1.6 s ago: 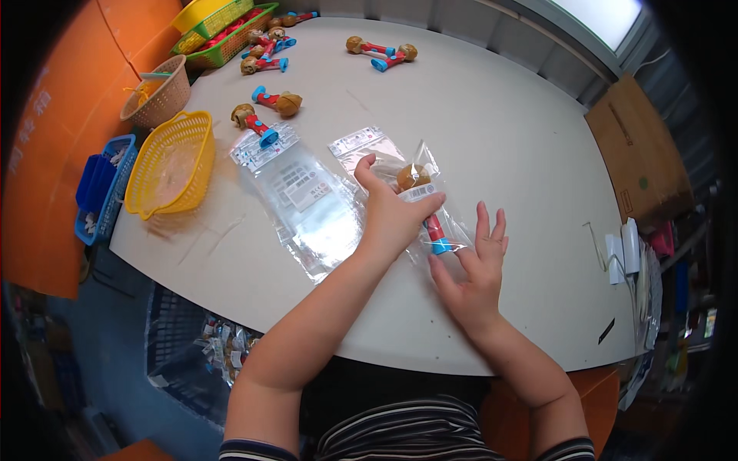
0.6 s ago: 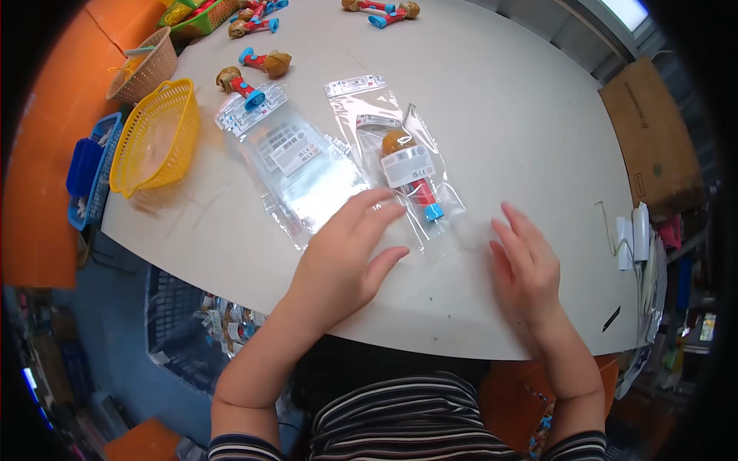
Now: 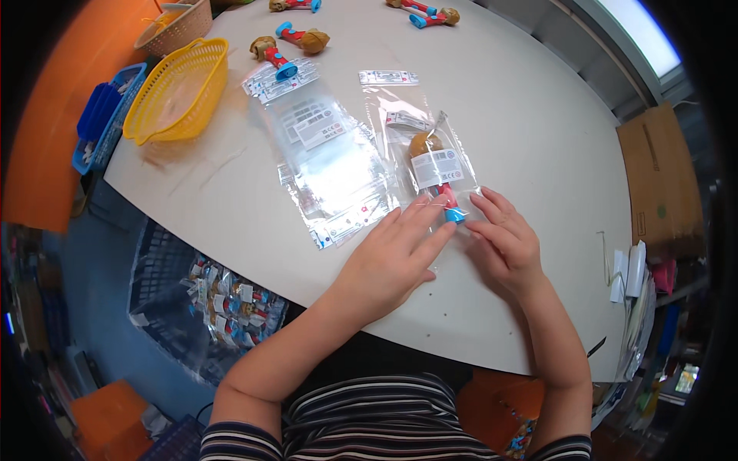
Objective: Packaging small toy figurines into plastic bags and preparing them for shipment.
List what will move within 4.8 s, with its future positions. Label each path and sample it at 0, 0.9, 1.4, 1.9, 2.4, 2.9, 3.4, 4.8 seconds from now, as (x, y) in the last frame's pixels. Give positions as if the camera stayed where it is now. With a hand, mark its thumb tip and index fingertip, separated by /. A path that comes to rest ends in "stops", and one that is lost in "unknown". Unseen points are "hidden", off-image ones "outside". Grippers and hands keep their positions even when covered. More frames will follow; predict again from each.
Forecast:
bagged toy figurine with gold head: (437, 173) (442, 192) (441, 203) (446, 198) (449, 196) (307, 218) hidden hidden
left hand: (428, 271)/(452, 223) (437, 259)/(441, 253) (426, 261)/(425, 262) (424, 248)/(417, 250) (446, 225)/(424, 185) (321, 266)/(274, 230) (212, 263)/(188, 254) (354, 187)/(347, 174)
right hand: (478, 233)/(471, 222) (475, 253)/(480, 248) (474, 247)/(473, 252) (468, 246)/(479, 253) (483, 228)/(492, 230) (499, 232)/(499, 233) (496, 230)/(497, 234) (374, 157)/(382, 181)

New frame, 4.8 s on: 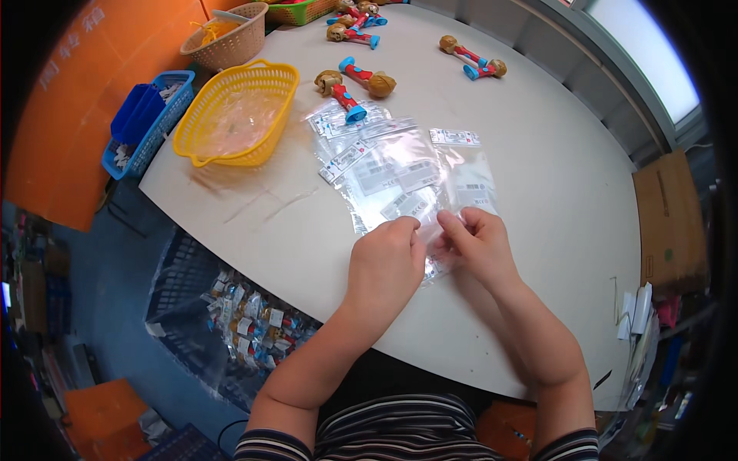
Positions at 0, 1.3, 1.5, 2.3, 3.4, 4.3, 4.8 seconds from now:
red and blue toy figurine with gold head: (339, 93) (339, 93) (339, 93) (339, 93) (365, 84) (478, 246) (457, 267)
clear plastic bag with barcode label: (392, 202) (447, 181) (427, 206) (375, 234) (380, 189) (383, 214) (391, 183)
left hand: (421, 240)/(415, 226) (433, 222)/(390, 174) (422, 216)/(367, 186) (429, 273)/(419, 228) (412, 249)/(414, 243) (443, 235)/(443, 229) (443, 231)/(441, 230)
right hand: (442, 214)/(445, 236) (464, 204)/(474, 212) (466, 232)/(477, 231) (423, 241)/(425, 263) (384, 107)/(387, 120) (484, 273)/(487, 254) (475, 290)/(476, 276)

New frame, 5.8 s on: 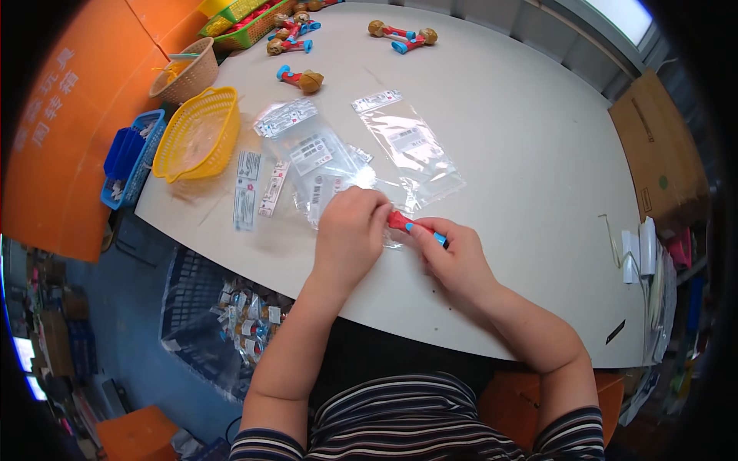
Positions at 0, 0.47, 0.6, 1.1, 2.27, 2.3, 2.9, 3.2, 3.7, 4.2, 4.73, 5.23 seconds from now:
red and blue toy figurine with gold head: (398, 221) (417, 210) (409, 242) (369, 253) (360, 223) (360, 223) (360, 227) (368, 216) (371, 214) (370, 226) stops
clear plastic bag with barcode label: (311, 198) (365, 173) (341, 200) (334, 208) (353, 207) (353, 207) (366, 222) (367, 216) (368, 214) (368, 222) stops
left hand: (386, 208)/(382, 207) (409, 228)/(405, 222) (404, 224)/(399, 220) (392, 242)/(385, 238) (419, 253)/(413, 249) (419, 254)/(413, 250) (435, 274)/(431, 269) (389, 262)/(376, 240) (400, 272)/(351, 234) (417, 296)/(414, 288) (419, 295)/(416, 288) (414, 296)/(410, 294)
right hand: (414, 236)/(410, 231) (431, 229)/(440, 206) (415, 251)/(418, 222) (420, 282)/(428, 259) (419, 264)/(413, 232) (419, 263)/(413, 231) (418, 256)/(416, 222) (416, 239)/(413, 226) (417, 240)/(411, 225) (422, 273)/(412, 254) (423, 276)/(415, 255) (418, 280)/(417, 256)

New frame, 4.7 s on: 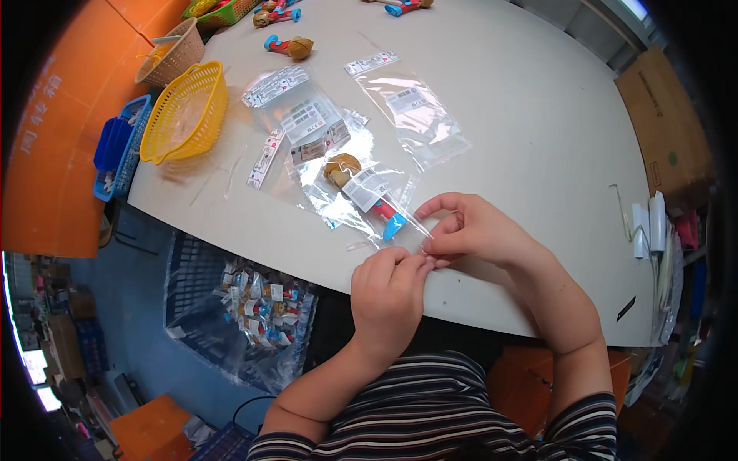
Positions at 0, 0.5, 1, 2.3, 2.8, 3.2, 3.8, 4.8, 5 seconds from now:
red and blue toy figurine with gold head: (366, 192) (367, 194) (361, 190) (381, 181) (392, 154) (399, 152) (401, 148) (405, 156) (401, 166)
clear plastic bag with barcode label: (363, 189) (364, 192) (359, 187) (378, 182) (388, 153) (393, 151) (391, 141) (387, 150) (386, 157)
left hand: (425, 265)/(421, 258) (420, 266)/(416, 265) (380, 268)/(377, 267) (374, 155)/(328, 136) (380, 139)/(340, 120) (379, 135)/(351, 119) (361, 123)/(327, 100) (340, 121)/(363, 109) (335, 125)/(369, 112)
right hand: (429, 245)/(420, 222) (424, 249)/(422, 223) (427, 235)/(437, 216) (426, 257)/(431, 252) (436, 197)/(434, 209) (436, 194)/(428, 185) (436, 203)/(433, 180) (437, 208)/(452, 187) (437, 209)/(448, 184)

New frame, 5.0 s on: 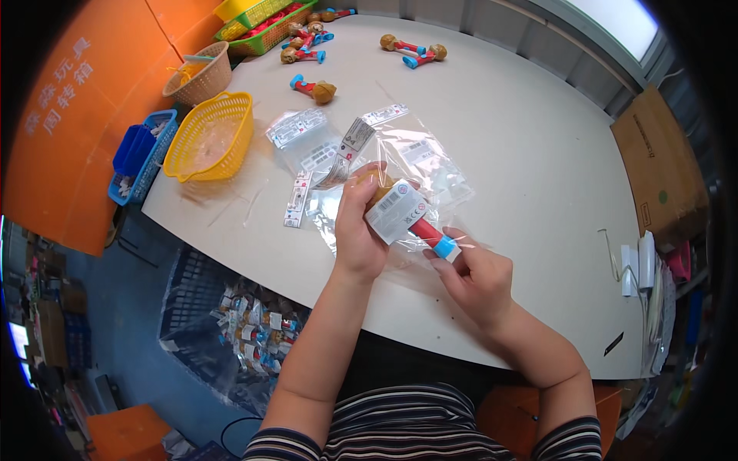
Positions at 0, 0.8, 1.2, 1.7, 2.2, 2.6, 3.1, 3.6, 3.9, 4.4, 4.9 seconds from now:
red and blue toy figurine with gold head: (409, 216) (416, 208) (415, 206) (414, 206) (410, 208) (382, 205) (385, 220) (383, 229) (376, 237) stops
clear plastic bag with barcode label: (397, 206) (404, 200) (410, 198) (408, 200) (405, 203) (378, 202) (381, 217) (381, 224) (374, 233) stops
left hand: (354, 173)/(384, 164) (393, 191)/(408, 221) (413, 202)/(402, 208) (418, 215)/(400, 234) (422, 226)/(402, 243) (392, 219)/(377, 235) (398, 240)/(380, 248) (393, 264)/(367, 240) (381, 287)/(355, 254) (378, 313)/(393, 292) (405, 307)/(400, 293)
right hand: (437, 254)/(449, 232) (441, 250)/(454, 224) (436, 256)/(444, 229) (433, 258)/(450, 232) (434, 258)/(447, 228) (455, 244)/(461, 222) (458, 221)/(439, 233) (422, 264)/(417, 266) (442, 284)/(442, 272) (430, 284)/(406, 277) (433, 276)/(422, 268)

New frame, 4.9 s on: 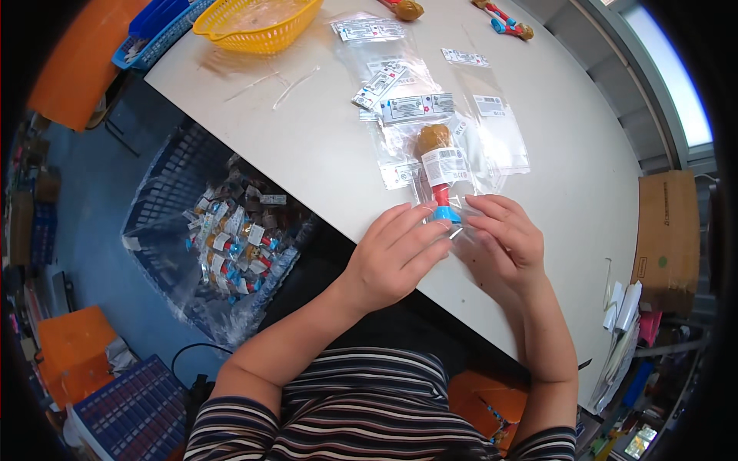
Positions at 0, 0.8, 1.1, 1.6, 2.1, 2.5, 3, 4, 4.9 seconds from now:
red and blue toy figurine with gold head: (439, 172) (441, 181) (441, 179) (456, 181) (448, 195) (289, 209) hidden hidden hidden
clear plastic bag with barcode label: (437, 165) (441, 173) (439, 169) (451, 168) (446, 187) (276, 197) hidden hidden hidden
clear plastic bag with barcode label: (429, 123) (429, 123) (429, 123) (429, 123) (429, 123) (429, 123) (429, 123) (427, 115) (424, 94)
left hand: (438, 257)/(446, 240) (418, 235)/(410, 239) (423, 224)/(411, 192) (460, 223)/(427, 170) (459, 229)/(418, 171) (314, 244)/(259, 198) (225, 228)/(195, 220) (400, 109)/(392, 92) (433, 154)/(431, 136)
right hand: (477, 234)/(471, 221) (466, 222)/(478, 229) (478, 220)/(489, 205) (479, 212)/(482, 190) (470, 227)/(468, 204) (493, 217)/(482, 207) (460, 231)/(453, 224) (466, 144)/(470, 117) (445, 124)/(449, 154)

